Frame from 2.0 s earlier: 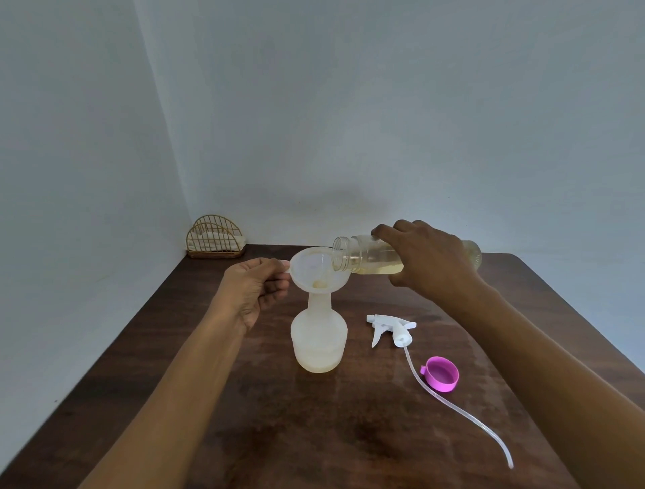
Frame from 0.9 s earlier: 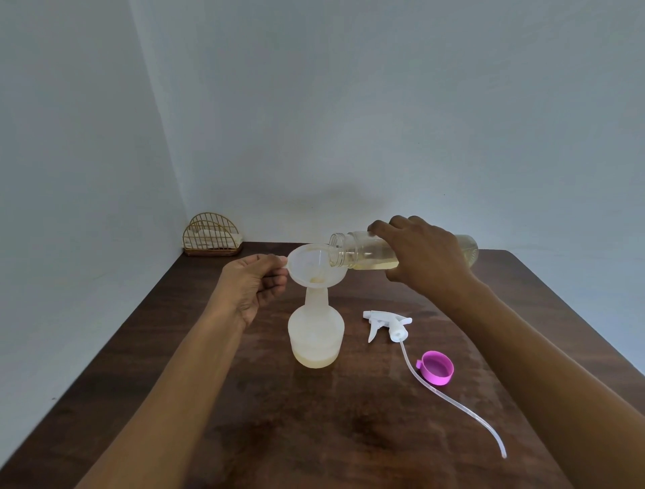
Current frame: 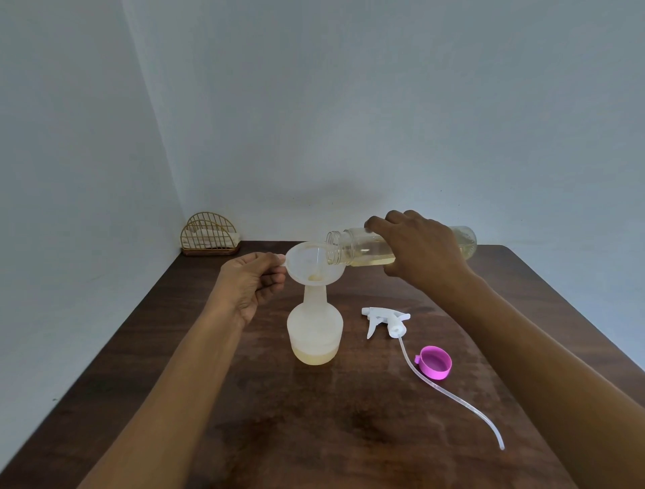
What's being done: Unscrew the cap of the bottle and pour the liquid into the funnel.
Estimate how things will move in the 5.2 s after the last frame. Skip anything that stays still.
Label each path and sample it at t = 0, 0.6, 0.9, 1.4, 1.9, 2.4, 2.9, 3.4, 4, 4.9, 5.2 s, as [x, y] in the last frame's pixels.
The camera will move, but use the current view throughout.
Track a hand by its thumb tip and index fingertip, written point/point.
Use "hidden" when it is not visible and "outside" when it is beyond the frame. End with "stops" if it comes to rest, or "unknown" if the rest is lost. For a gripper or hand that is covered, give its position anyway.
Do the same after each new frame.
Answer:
tall clear bottle: [383, 248] [383, 247] [382, 246] [382, 246] [385, 244] [386, 244] [386, 243] [388, 248] [395, 284] [394, 241] [390, 239]
right hand: [383, 257]/[368, 220] [385, 257]/[369, 219] [385, 254]/[367, 218] [384, 254]/[367, 217] [388, 254]/[370, 216] [389, 252]/[372, 216] [390, 252]/[373, 216] [388, 261]/[374, 221] [383, 302]/[391, 271] [390, 256]/[379, 213] [391, 251]/[377, 211]

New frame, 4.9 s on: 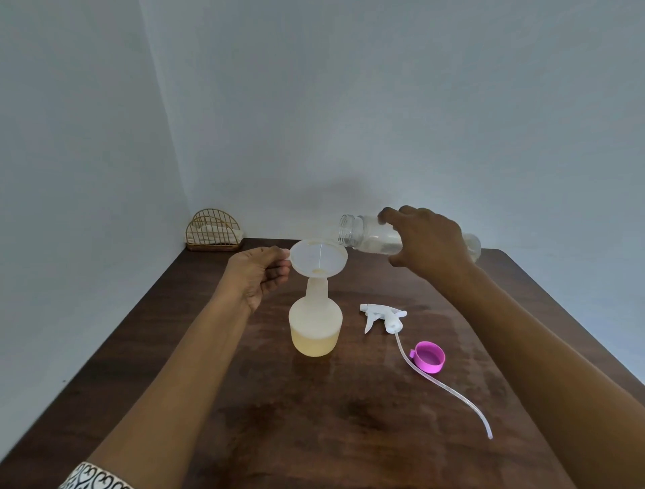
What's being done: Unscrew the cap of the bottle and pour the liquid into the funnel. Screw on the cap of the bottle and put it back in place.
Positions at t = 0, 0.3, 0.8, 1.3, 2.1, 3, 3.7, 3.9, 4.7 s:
tall clear bottle: [393, 239] [389, 236] [385, 238] [383, 236] [395, 266] [390, 288] [367, 302] [346, 321] [323, 340]
left hand: [288, 251]/[288, 254] [288, 251]/[289, 253] [289, 250]/[289, 253] [289, 250]/[289, 253] [289, 250]/[289, 252] [288, 252]/[287, 254] [278, 251]/[278, 260] [285, 327]/[283, 305] [337, 381]/[320, 336]
right hand: [389, 253]/[380, 212] [390, 248]/[377, 209] [388, 250]/[373, 213] [390, 246]/[373, 212] [384, 279]/[386, 244] [373, 301]/[386, 271] [341, 305]/[362, 262] [317, 328]/[343, 278] [348, 339]/[353, 314]

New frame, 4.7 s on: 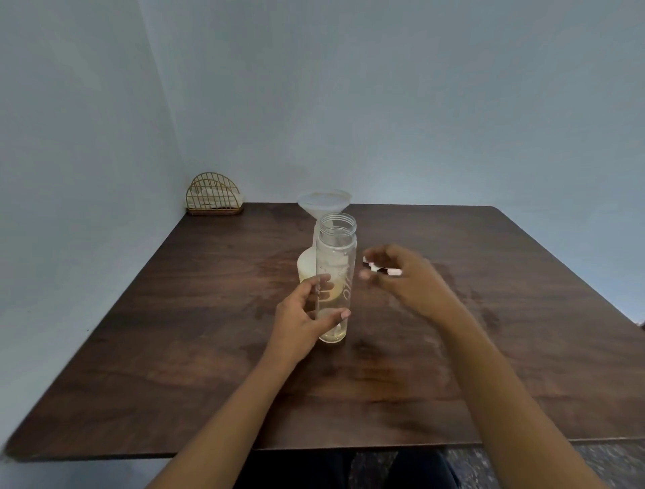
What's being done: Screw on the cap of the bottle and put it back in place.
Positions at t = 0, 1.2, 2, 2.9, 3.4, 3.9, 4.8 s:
tall clear bottle: [335, 279] [327, 284] [323, 287] stops
pink bottle cap: hidden [336, 192] [318, 229] [321, 239] [322, 237] stops
left hand: [349, 314]/[331, 277] [337, 322]/[326, 288] [333, 323]/[322, 289] [336, 326]/[325, 288] [334, 325]/[323, 288] [333, 325]/[323, 287] [338, 323]/[324, 289]
right hand: [360, 274]/[362, 254] [326, 193]/[332, 183] [308, 250]/[318, 221] [277, 203]/[343, 212] [285, 215]/[338, 216] [291, 197]/[351, 218] [302, 249]/[301, 217]

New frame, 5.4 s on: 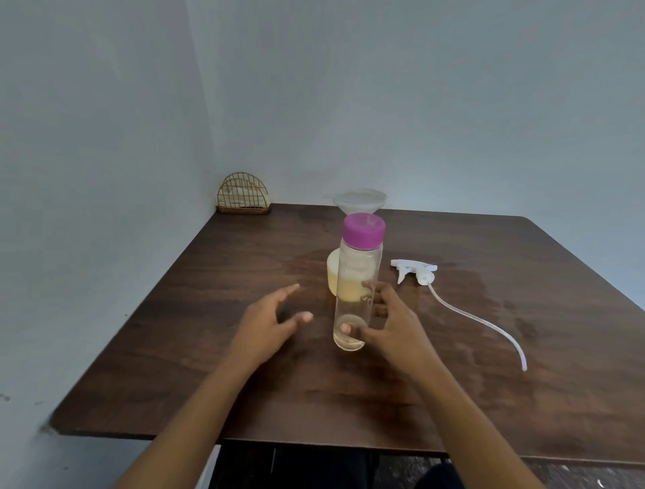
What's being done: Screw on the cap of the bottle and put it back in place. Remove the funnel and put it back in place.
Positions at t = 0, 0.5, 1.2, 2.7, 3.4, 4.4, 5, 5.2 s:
tall clear bottle: [357, 287] [277, 238] [284, 175] stops
pink bottle cap: [363, 231] [276, 190] [282, 139] stops
white plastic funnel: [360, 202] [360, 202] [360, 202] [360, 202] [365, 210] [358, 198] [365, 175] [370, 181]
left hand: [312, 316]/[297, 279] [255, 264]/[235, 249] [255, 253]/[240, 235] [369, 264]/[348, 241] stops
right hand: [338, 331]/[356, 285] [259, 265]/[279, 239] [272, 196]/[289, 184] [324, 198]/[325, 202] [366, 184]/[364, 193] [377, 179]/[394, 187] [387, 156]/[399, 167] [391, 165]/[399, 175]

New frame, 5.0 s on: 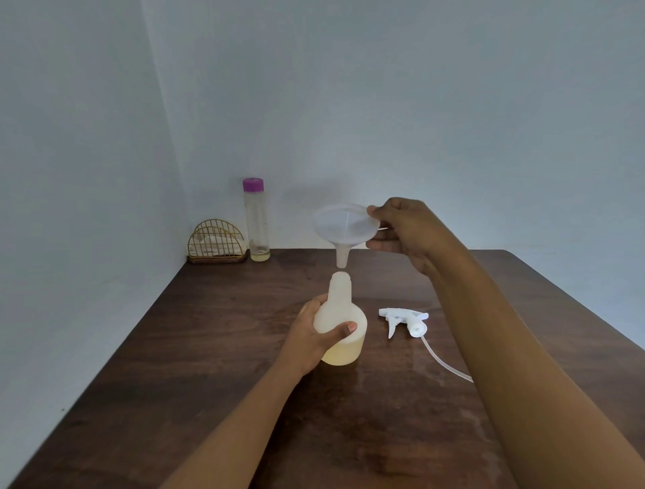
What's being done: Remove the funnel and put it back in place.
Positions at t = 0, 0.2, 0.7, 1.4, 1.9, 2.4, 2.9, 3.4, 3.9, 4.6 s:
white plastic funnel: [346, 227] [351, 233] [351, 231] [347, 238] [342, 221] [280, 300] [271, 339] [266, 347] [278, 274] [287, 255]
left hand: [355, 320]/[329, 291] [355, 320]/[330, 291] [355, 321]/[329, 292] [356, 322]/[330, 292] [335, 305]/[305, 273] [227, 294]/[232, 282] [199, 344]/[206, 329] [208, 347]/[212, 331] [241, 308]/[229, 290] [242, 307]/[229, 288]
right hand: [368, 207]/[382, 220] [373, 215]/[382, 227] [369, 221]/[369, 230] [365, 224]/[364, 232] [365, 212]/[364, 222] [268, 351]/[265, 328] [252, 390]/[250, 381] [257, 345]/[265, 319] [270, 268]/[284, 261] [277, 241]/[305, 230]

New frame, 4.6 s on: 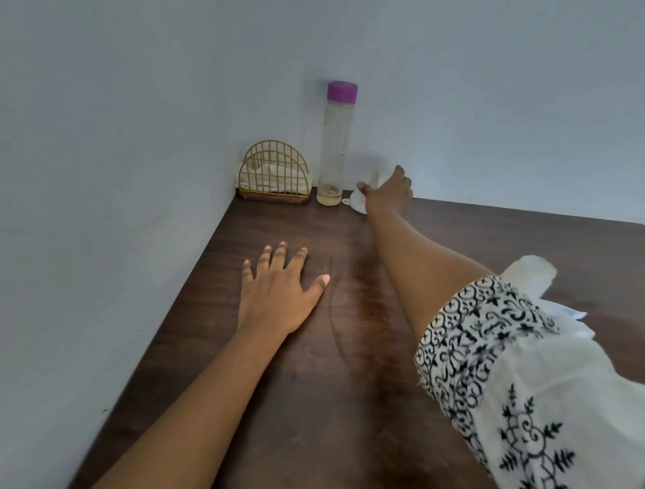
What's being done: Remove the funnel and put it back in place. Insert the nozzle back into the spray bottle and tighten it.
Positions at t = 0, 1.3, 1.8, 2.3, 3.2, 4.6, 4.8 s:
white plastic funnel: [361, 200] [394, 204] stops
white spray nozzle with tube: [564, 318] [560, 320] outside outside outside [519, 228] [519, 229]
left hand: [326, 273]/[303, 242] outside outside [625, 165]/[627, 146] [576, 238]/[583, 223] [553, 326]/[507, 278] [551, 327]/[516, 280]
right hand: [361, 182]/[398, 169] [571, 324]/[590, 332] [639, 267]/[625, 281] outside outside [552, 268]/[545, 250] [555, 278]/[539, 251]

